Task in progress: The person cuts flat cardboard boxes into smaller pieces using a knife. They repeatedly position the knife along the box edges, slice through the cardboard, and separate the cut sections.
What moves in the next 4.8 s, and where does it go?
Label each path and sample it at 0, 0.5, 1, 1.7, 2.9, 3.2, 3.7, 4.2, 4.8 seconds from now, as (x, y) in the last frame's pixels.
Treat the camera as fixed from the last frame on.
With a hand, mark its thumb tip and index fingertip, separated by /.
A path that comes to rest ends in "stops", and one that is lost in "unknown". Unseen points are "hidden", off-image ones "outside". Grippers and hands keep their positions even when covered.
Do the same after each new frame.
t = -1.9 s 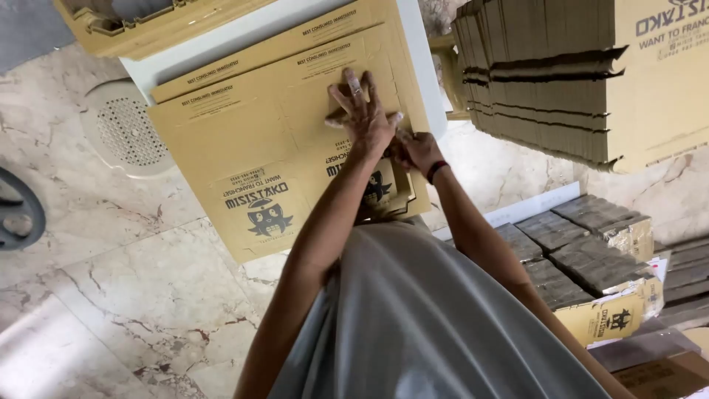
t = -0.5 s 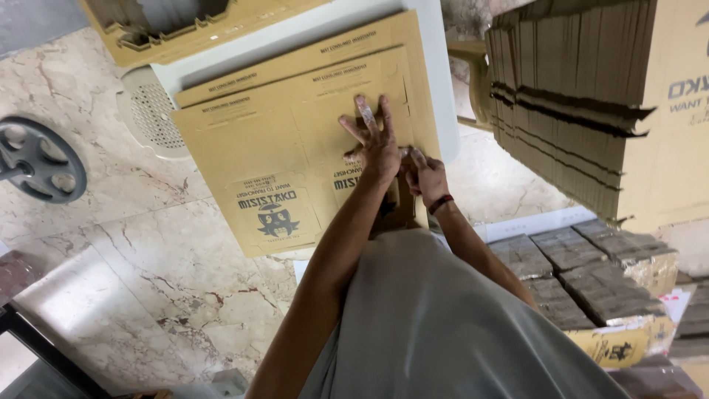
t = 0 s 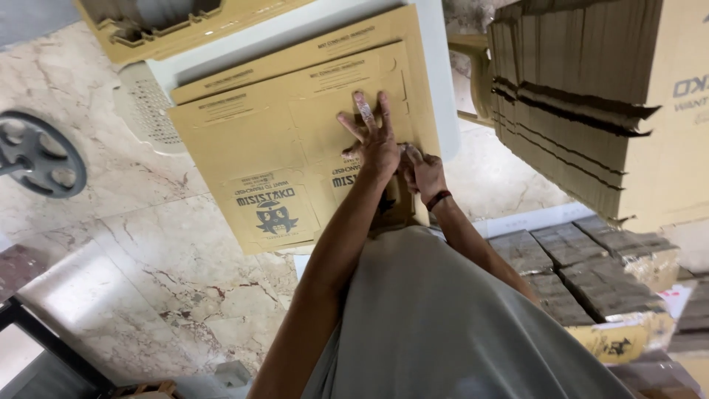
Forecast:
left hand: (390, 151)/(380, 94) (380, 149)/(381, 96) (387, 146)/(377, 98) (378, 139)/(397, 114) (390, 70)/(394, 61) (383, 70)/(391, 65) (374, 84)/(393, 58) (380, 65)/(390, 54) (254, 140)/(210, 128)
right hand: (409, 146)/(406, 164) (407, 141)/(404, 159) (402, 141)/(402, 169) (391, 120)/(401, 141) (397, 79)/(412, 91) (391, 86)/(407, 88) (387, 65)/(396, 80) (386, 63)/(386, 87) (436, 47)/(436, 39)

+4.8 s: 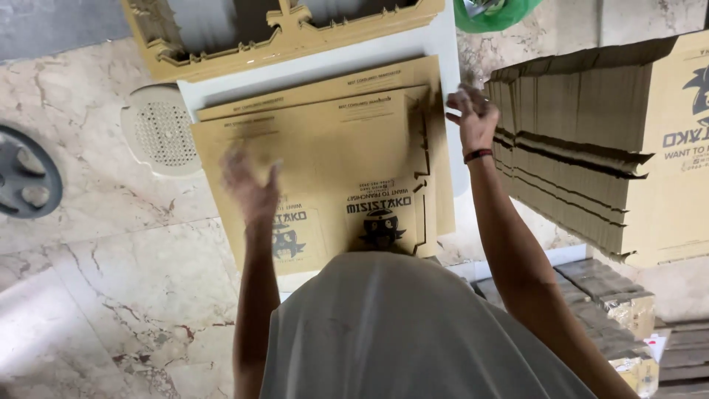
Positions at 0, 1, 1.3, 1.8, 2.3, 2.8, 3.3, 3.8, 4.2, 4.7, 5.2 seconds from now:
printed die-cut cardboard sheets: (321, 181) (321, 198) (323, 203) (330, 202) (327, 204) (305, 210) (307, 203) (308, 200) (301, 199) (270, 204) (285, 198)
left hand: (281, 162)/(240, 147) (257, 290)/(241, 267) (287, 270)/(264, 242) (333, 264)/(316, 213) (305, 259)/(310, 213) (289, 249)/(289, 217) (257, 247)/(260, 247) (242, 239)/(261, 239) (233, 228)/(254, 234) (217, 219)/(241, 231) (239, 213)/(256, 224)
right hand: (460, 92)/(459, 86) (327, 272)/(334, 278) (319, 273)/(332, 278) (321, 274)/(331, 281) (279, 287)/(287, 286) (250, 300)/(265, 291) (245, 331)/(272, 322) (259, 242)/(271, 257) (224, 231)/(247, 249) (191, 230)/(235, 247) (204, 227)/(235, 240)

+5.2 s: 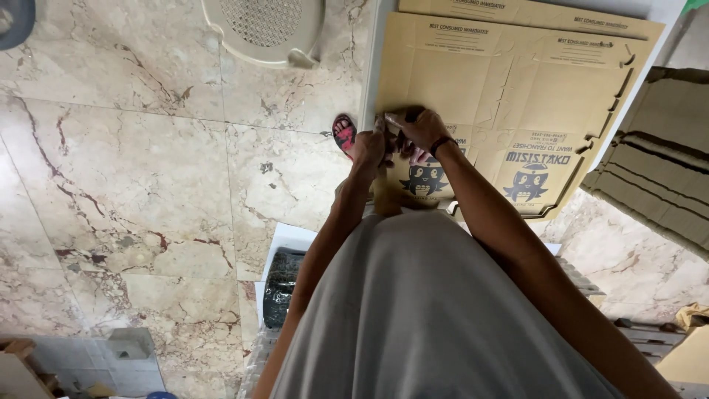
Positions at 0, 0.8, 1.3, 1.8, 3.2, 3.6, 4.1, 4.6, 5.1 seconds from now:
printed die-cut cardboard sheets: (497, 117) (497, 116) (497, 125) (510, 120) (509, 137) (512, 134) (499, 131) (508, 124) (504, 125)
left hand: (384, 121)/(393, 140) (374, 123)/(382, 143) (385, 114)/(393, 135) (442, 105)/(444, 134) (382, 201)/(367, 182) (456, 159)/(441, 131) (481, 135)/(475, 72) (450, 131)/(476, 72) (449, 124)/(475, 73)
right hand: (379, 124)/(412, 148) (382, 118)/(390, 143) (391, 104)/(393, 121) (387, 98)/(391, 94) (506, 183)/(486, 177) (498, 172)/(473, 171) (494, 160)/(476, 167) (487, 157)/(484, 177) (503, 148)/(489, 166)

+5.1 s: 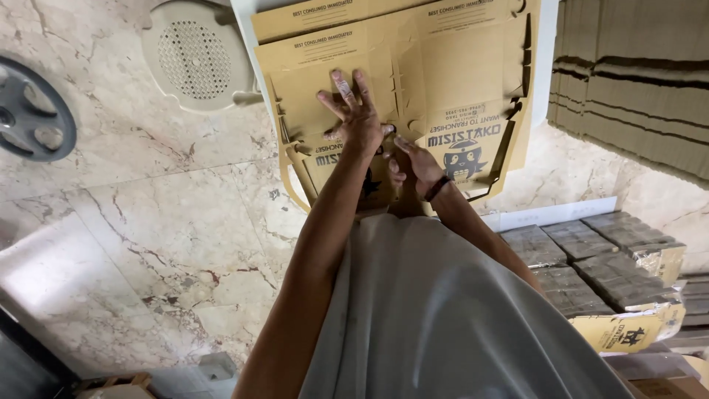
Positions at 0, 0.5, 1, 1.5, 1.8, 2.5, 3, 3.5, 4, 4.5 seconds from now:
left hand: (359, 122)/(354, 70) (365, 127)/(355, 74) (369, 115)/(361, 96) (391, 161)/(382, 167) (356, 216)/(345, 229) (369, 238)/(357, 237) (364, 199)/(364, 188) (407, 134)/(391, 144) (409, 126)/(408, 142) (417, 115)/(409, 122)
right hand: (396, 135)/(386, 157) (413, 144)/(396, 161) (381, 154)/(384, 163) (395, 182)/(395, 182) (394, 189)/(397, 186) (405, 177)/(413, 175) (410, 176)/(410, 168) (416, 174)/(422, 176) (419, 122)/(435, 141) (426, 116)/(434, 133)

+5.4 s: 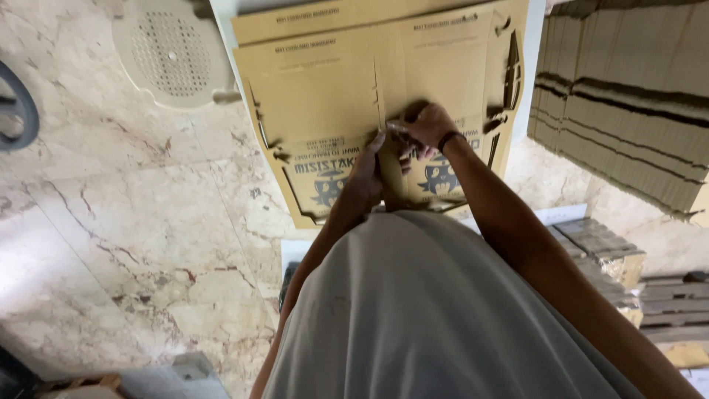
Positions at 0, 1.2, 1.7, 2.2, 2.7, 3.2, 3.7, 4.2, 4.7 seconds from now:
printed die-cut cardboard sheets: (383, 120) (387, 121) (387, 123) (391, 116) (383, 107) (385, 127) (381, 120) (380, 128) (376, 138)
left hand: (386, 127)/(404, 140) (386, 127)/(403, 146) (379, 125)/(397, 145) (391, 117)/(403, 146) (380, 112)/(390, 137) (407, 189)/(387, 178) (380, 228)/(377, 206) (384, 225)/(384, 200) (381, 225)/(384, 203)
right hand: (394, 123)/(412, 141) (406, 125)/(401, 125) (401, 147)/(402, 134) (383, 129)/(391, 127) (384, 122)/(392, 129) (500, 158)/(492, 172) (480, 184)/(496, 177) (502, 185)/(507, 191) (499, 217)/(522, 206)

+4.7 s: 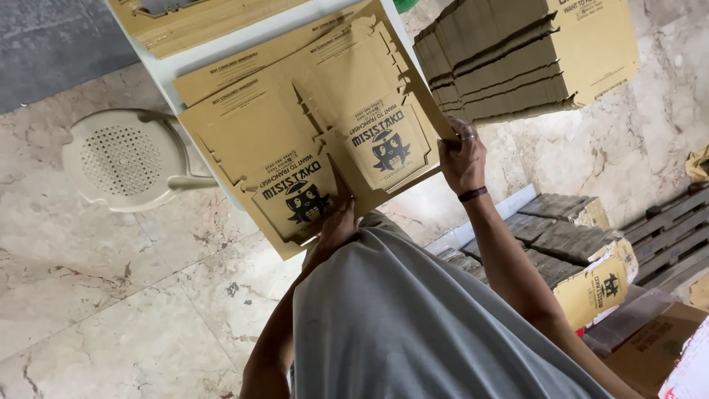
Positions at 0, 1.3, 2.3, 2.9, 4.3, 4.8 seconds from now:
printed die-cut cardboard sheets: (321, 131) (322, 165) (342, 149) (329, 139) (323, 132) (314, 132)
left hand: (358, 219)/(353, 201) (227, 186)/(218, 175) (409, 194)/(408, 194) (268, 246)/(258, 241) (408, 150)/(385, 112) (403, 155)/(385, 114)
right hand: (442, 142)/(451, 121) (364, 229)/(363, 227) (459, 130)/(469, 115) (428, 164)/(428, 162) (423, 156)/(424, 152) (422, 152)/(421, 155)

